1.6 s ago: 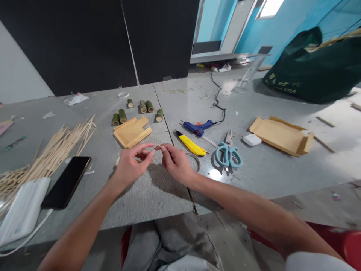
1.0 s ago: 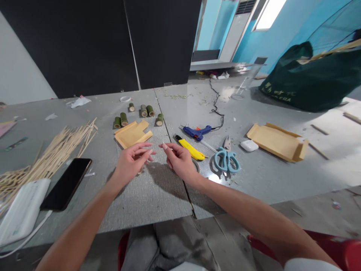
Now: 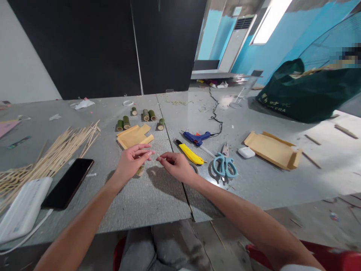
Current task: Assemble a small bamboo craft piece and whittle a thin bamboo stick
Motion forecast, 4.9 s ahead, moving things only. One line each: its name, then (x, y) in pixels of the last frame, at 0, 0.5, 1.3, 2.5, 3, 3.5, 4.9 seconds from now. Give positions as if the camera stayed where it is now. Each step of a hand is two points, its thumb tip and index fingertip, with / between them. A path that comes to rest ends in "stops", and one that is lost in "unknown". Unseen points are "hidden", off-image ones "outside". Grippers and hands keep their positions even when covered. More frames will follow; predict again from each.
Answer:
left hand: (153, 151)/(152, 147) (156, 155)/(157, 149) (157, 155)/(158, 152) stops
right hand: (158, 158)/(158, 164) (155, 156)/(153, 163) (157, 155)/(157, 154) (161, 152)/(157, 157) (152, 161)/(153, 165) (152, 160)/(153, 162) (152, 161)/(152, 162)

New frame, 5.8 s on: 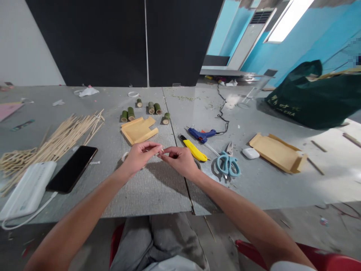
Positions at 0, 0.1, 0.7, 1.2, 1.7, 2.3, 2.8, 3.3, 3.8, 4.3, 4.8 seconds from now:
left hand: (162, 146)/(163, 147) (162, 145)/(162, 147) (164, 147)/(164, 149) (164, 149)/(164, 151) (164, 149)/(163, 152) (164, 150)/(165, 152) (165, 152)/(166, 155) (162, 152)/(165, 155) (165, 155)/(165, 158) (161, 152)/(161, 155) (162, 152)/(160, 157)

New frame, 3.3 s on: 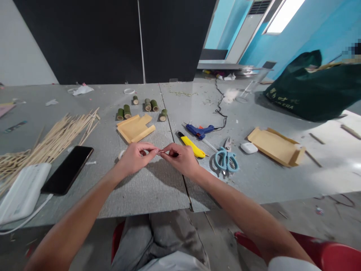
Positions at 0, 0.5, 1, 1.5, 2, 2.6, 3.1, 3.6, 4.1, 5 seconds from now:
small piece of white tape: (160, 151) (162, 152) (158, 150) (159, 150) (159, 150) (160, 149) (160, 149) (160, 149) (160, 145) (163, 144)
left hand: (159, 150)/(162, 153) (161, 152)/(162, 155) (158, 149)/(158, 152) (158, 150)/(157, 155) (159, 150)/(160, 155) (161, 152)/(160, 154) (160, 152)/(161, 152) (160, 148)/(160, 153) (161, 146)/(161, 148) (158, 150)/(163, 145)
right hand: (159, 152)/(162, 154) (159, 153)/(163, 154) (161, 152)/(160, 152) (162, 152)/(160, 150) (162, 152)/(160, 151) (161, 150)/(160, 150) (162, 151)/(161, 149) (163, 151)/(161, 149) (162, 146)/(159, 145) (164, 144)/(166, 146)

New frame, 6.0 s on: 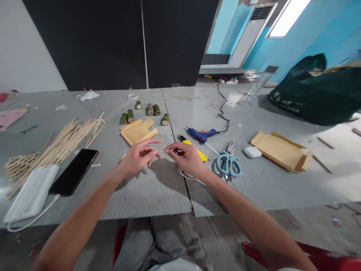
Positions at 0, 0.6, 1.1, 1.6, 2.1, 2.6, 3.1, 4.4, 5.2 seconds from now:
small piece of white tape: (162, 152) (161, 154) (168, 149) (166, 152) (168, 155) (157, 156) hidden (163, 154) (160, 160)
left hand: (158, 151)/(161, 143) (157, 147)/(159, 139) (158, 146)/(159, 140) (156, 147)/(159, 142) (156, 147)/(159, 143) (155, 146)/(158, 142) (155, 147)/(159, 143) (149, 144)/(155, 133) (151, 150)/(155, 133)
right hand: (165, 151)/(164, 152) (161, 156)/(160, 159) (167, 149)/(168, 151) (168, 149)/(164, 149) (172, 147)/(174, 151) (163, 155)/(159, 159) (161, 165)/(156, 164) (163, 153)/(161, 156) (159, 162)/(159, 164)

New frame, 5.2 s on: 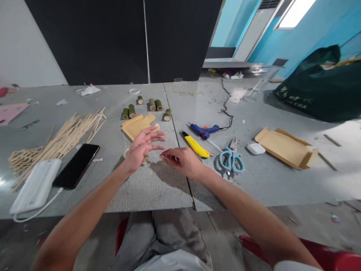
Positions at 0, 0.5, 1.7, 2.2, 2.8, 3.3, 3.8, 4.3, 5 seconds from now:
small piece of white tape: (162, 155) (168, 147) hidden (164, 150) (170, 152) (168, 152) (165, 156) stops
left hand: (153, 145)/(157, 128) (160, 132)/(166, 120) (159, 146)/(166, 127) (164, 155)/(174, 129) (168, 148)/(170, 122) (167, 148)/(169, 121) (168, 151)/(170, 122) (167, 154)/(170, 124) (164, 153)/(165, 124)
right hand: (161, 158)/(161, 159) (170, 147)/(165, 146) (167, 153)/(164, 152) (167, 150)/(166, 149) (169, 146)/(167, 147) (168, 150)/(164, 151) (169, 153)/(166, 154) stops

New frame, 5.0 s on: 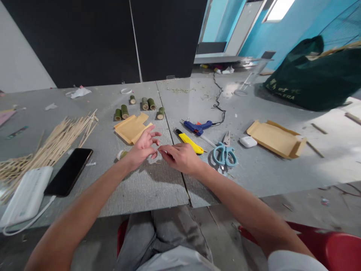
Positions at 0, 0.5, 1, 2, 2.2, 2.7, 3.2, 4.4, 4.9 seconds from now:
left hand: (158, 152)/(157, 123) (156, 153)/(153, 120) (155, 153)/(153, 120) (157, 152)/(148, 119) (156, 152)/(149, 118) (157, 150)/(148, 117) stops

